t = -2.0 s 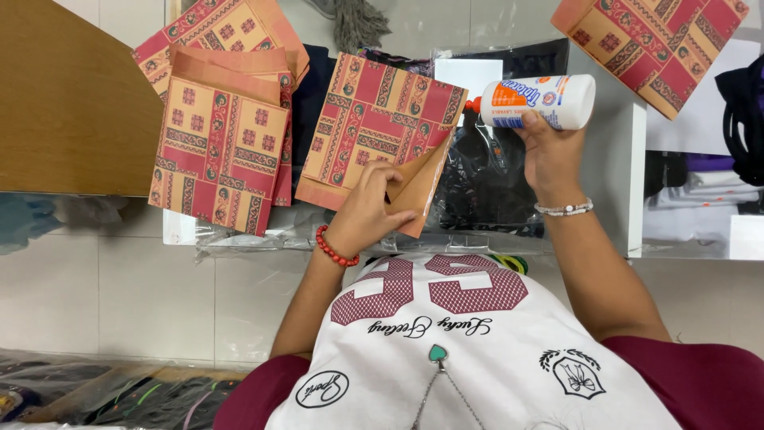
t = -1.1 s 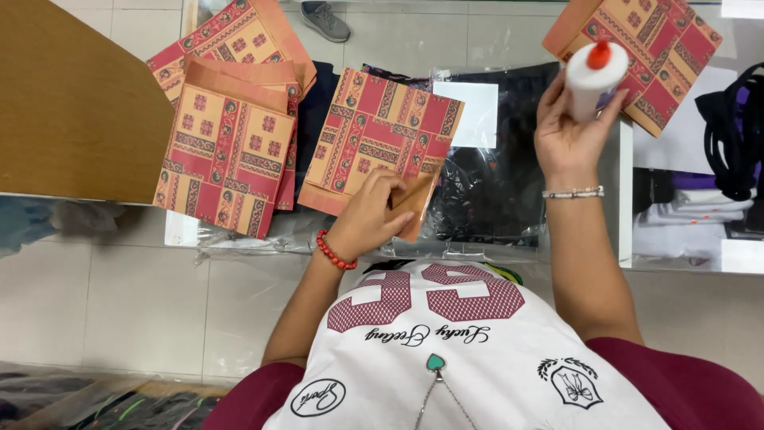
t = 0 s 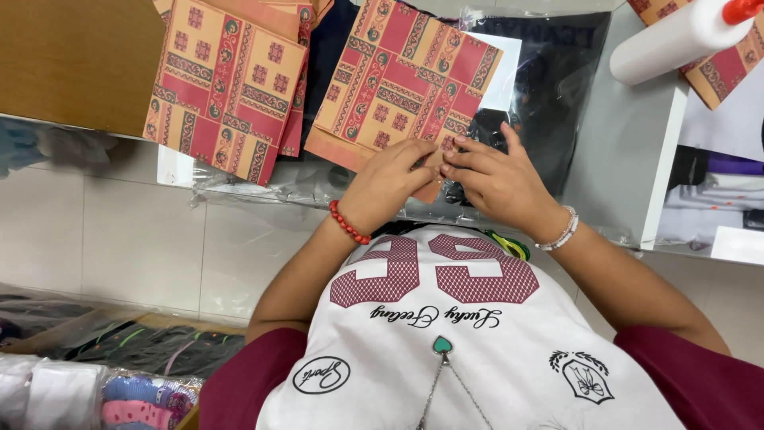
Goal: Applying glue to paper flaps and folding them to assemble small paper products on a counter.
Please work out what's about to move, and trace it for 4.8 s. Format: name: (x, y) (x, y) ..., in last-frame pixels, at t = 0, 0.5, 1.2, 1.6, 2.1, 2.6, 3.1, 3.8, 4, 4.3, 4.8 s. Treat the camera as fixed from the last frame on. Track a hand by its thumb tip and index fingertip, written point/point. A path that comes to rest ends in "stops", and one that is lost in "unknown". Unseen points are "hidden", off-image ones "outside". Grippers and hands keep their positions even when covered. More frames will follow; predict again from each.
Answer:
red and tan patterned paper envelope: (405, 96) (403, 97) (400, 102) (398, 101) (399, 102) (400, 102) (400, 101) (400, 102) (399, 102) (398, 104) (412, 131)
left hand: (431, 172)/(434, 169) (424, 184)/(430, 178) (416, 190)/(429, 183) (420, 188)/(433, 183) (417, 195)/(431, 180) (425, 198)/(429, 177) (424, 197)/(428, 176) (424, 197)/(428, 177) (424, 198)/(429, 177) (432, 220)/(433, 185) (405, 224)/(409, 218)
right hand: (459, 176)/(446, 174) (478, 142)/(458, 135) (507, 84)/(490, 72) (507, 85)/(490, 77) (508, 94)/(485, 86) (454, 178)/(437, 187) (462, 165)/(443, 177) (469, 165)/(452, 170) (490, 156)/(463, 163) (515, 154)/(502, 158) (554, 141)/(556, 145)

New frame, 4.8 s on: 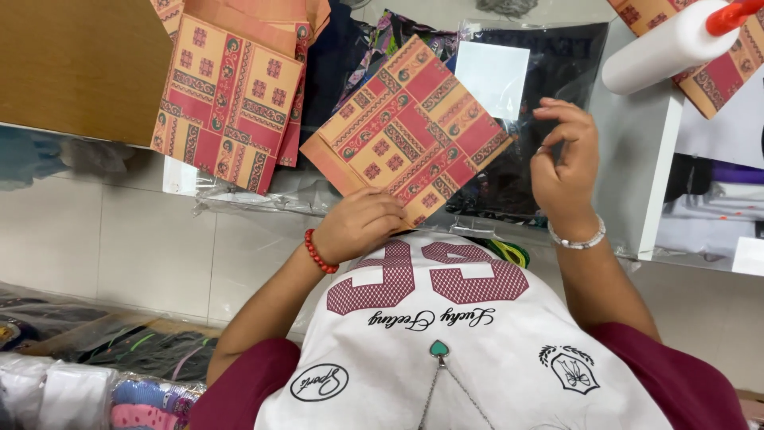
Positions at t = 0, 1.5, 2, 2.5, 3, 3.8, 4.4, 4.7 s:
red and tan patterned paper envelope: (408, 139) (437, 129) (439, 79) (446, 77) (410, 78) stops
left hand: (402, 229)/(407, 224) (322, 92)/(317, 92) (298, 90)/(291, 58) (422, 151)/(429, 128) (448, 158)/(457, 129) (451, 159)/(452, 154) (324, 162)/(326, 147) (279, 162)/(246, 135)
right hand: (548, 148)/(549, 151) (552, 109)/(649, 22) (472, 222)/(467, 171) (509, 156)/(521, 102) (504, 158)/(494, 130) (484, 85)/(481, 65) (500, 73)/(503, 73) (514, 52)/(512, 26)

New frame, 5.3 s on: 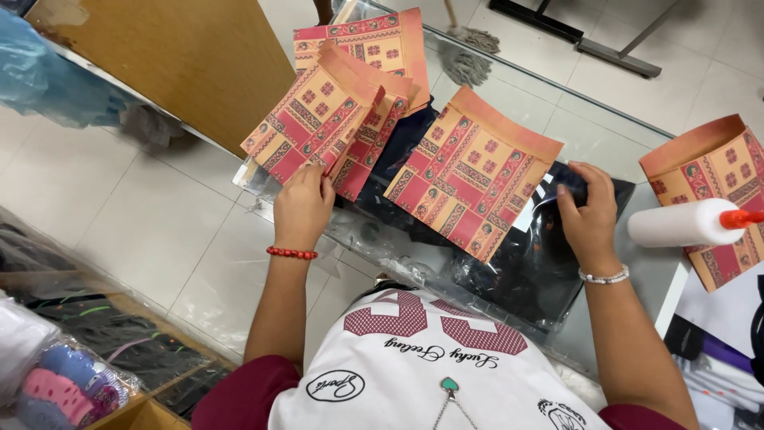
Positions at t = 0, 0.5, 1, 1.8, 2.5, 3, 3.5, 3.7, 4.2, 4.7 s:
white glue bottle with orange nozzle: (689, 223) (689, 223) (689, 223) (689, 223) (689, 223) (689, 223) (689, 223) (708, 218) (702, 216) (667, 220)
red and tan patterned paper envelope: (473, 174) (473, 174) (473, 174) (467, 186) (361, 92) stops
red and tan patterned paper envelope: (310, 119) (306, 117) (308, 123) (239, 283) (216, 214) (439, 192) (443, 191) (447, 181) (446, 177) (450, 174)
left hand: (327, 181)/(323, 171) (309, 177)/(317, 176) (289, 183)/(295, 170) (145, 279)/(128, 249) (158, 251)/(147, 235) (445, 251)/(461, 246) (464, 244)/(492, 212) (487, 227)/(508, 185) (495, 171)/(510, 174) (496, 163)/(510, 173)
right hand: (562, 185)/(574, 166) (567, 185)/(574, 165) (567, 184)/(578, 161) (515, 173)/(527, 107) (429, 106)/(479, 71) (543, 204)/(550, 180) (694, 240)/(639, 214) (718, 251)/(651, 196) (717, 237)/(679, 196) (688, 241)/(657, 198)

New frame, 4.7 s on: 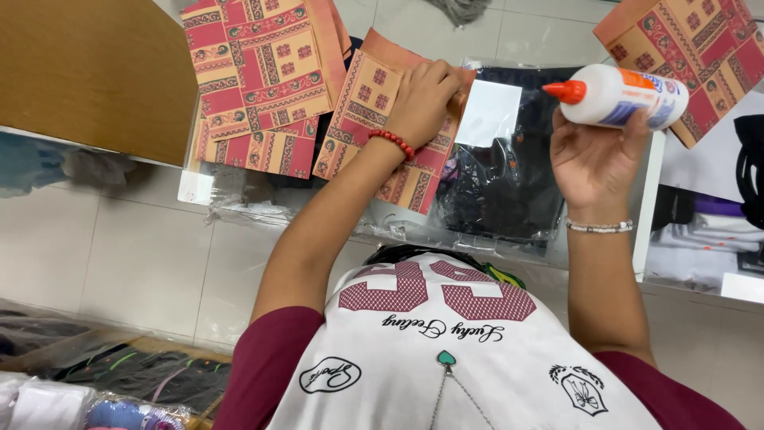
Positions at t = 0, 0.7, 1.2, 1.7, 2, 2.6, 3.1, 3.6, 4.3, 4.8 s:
white glue bottle with orange nozzle: (621, 98) (547, 102) (524, 173) (504, 186) (499, 189) (496, 194) (501, 187) (500, 188) (507, 177) (509, 171)
left hand: (437, 94)/(453, 100) (449, 103)/(441, 93) (436, 91)/(454, 91) (439, 93)/(457, 87) (435, 94)/(455, 87) (437, 95)/(452, 91) (435, 95)/(452, 90) (435, 92)/(451, 91) (433, 95)/(440, 91) (434, 96)/(439, 91)
right hand: (642, 114)/(605, 78) (534, 118)/(554, 95) (513, 194)/(525, 161) (495, 210)/(504, 176) (484, 214)/(495, 180) (481, 219)/(492, 187) (486, 211)/(500, 179) (485, 212)/(500, 178) (490, 199)/(508, 165) (492, 191)/(509, 161)

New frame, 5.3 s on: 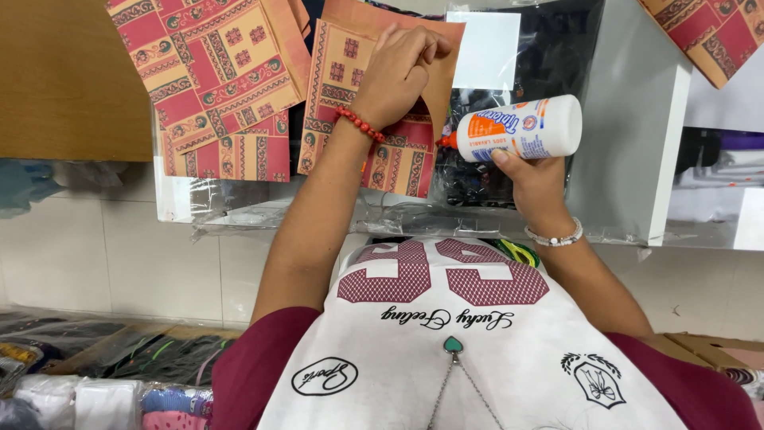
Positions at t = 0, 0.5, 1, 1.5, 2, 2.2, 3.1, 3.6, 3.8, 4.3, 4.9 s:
white glue bottle with orange nozzle: (516, 130) (517, 115) (519, 105) (523, 91) (527, 69) (532, 58) (538, 53) (528, 78) (528, 78) (547, 48) (644, 41)
right hand: (496, 151)/(522, 111) (501, 133)/(530, 93) (502, 125)/(536, 83) (504, 107)/(539, 66) (506, 85)/(546, 47) (509, 73)/(549, 34) (515, 67)/(555, 31) (512, 93)/(545, 55) (511, 92)/(546, 53) (530, 58)/(565, 31) (664, 57)/(580, 44)

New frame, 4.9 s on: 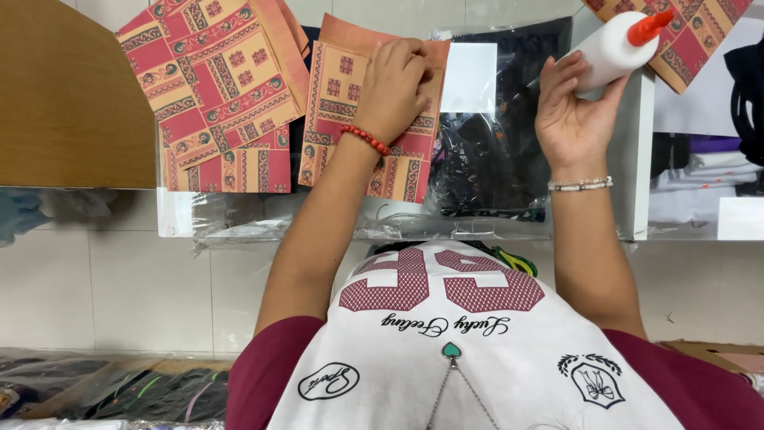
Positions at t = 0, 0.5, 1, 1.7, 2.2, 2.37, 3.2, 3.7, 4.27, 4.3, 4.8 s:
red and tan patterned paper envelope: (372, 109) (376, 112) (376, 114) (383, 117) (387, 120) (388, 118) (387, 117) (402, 110) (410, 122) (414, 129) (410, 108)
left hand: (420, 85)/(423, 80) (428, 116)/(428, 80) (426, 113)/(426, 101) (426, 172)/(429, 136) (445, 192)/(445, 149) (435, 194)/(444, 163) (438, 204)/(453, 193) (391, 207)/(395, 209) (352, 163)/(362, 146) (350, 160)/(363, 144) (431, 80)/(417, 35)
right hand: (630, 66)/(555, 59) (465, 180)/(455, 169) (446, 194)/(426, 195) (490, 140)/(457, 141) (504, 125)/(484, 119) (531, 120)/(515, 110) (525, 128)/(507, 121) (562, 120)/(545, 113) (484, 150)/(473, 109) (487, 162)/(475, 119) (522, 141)/(513, 116)

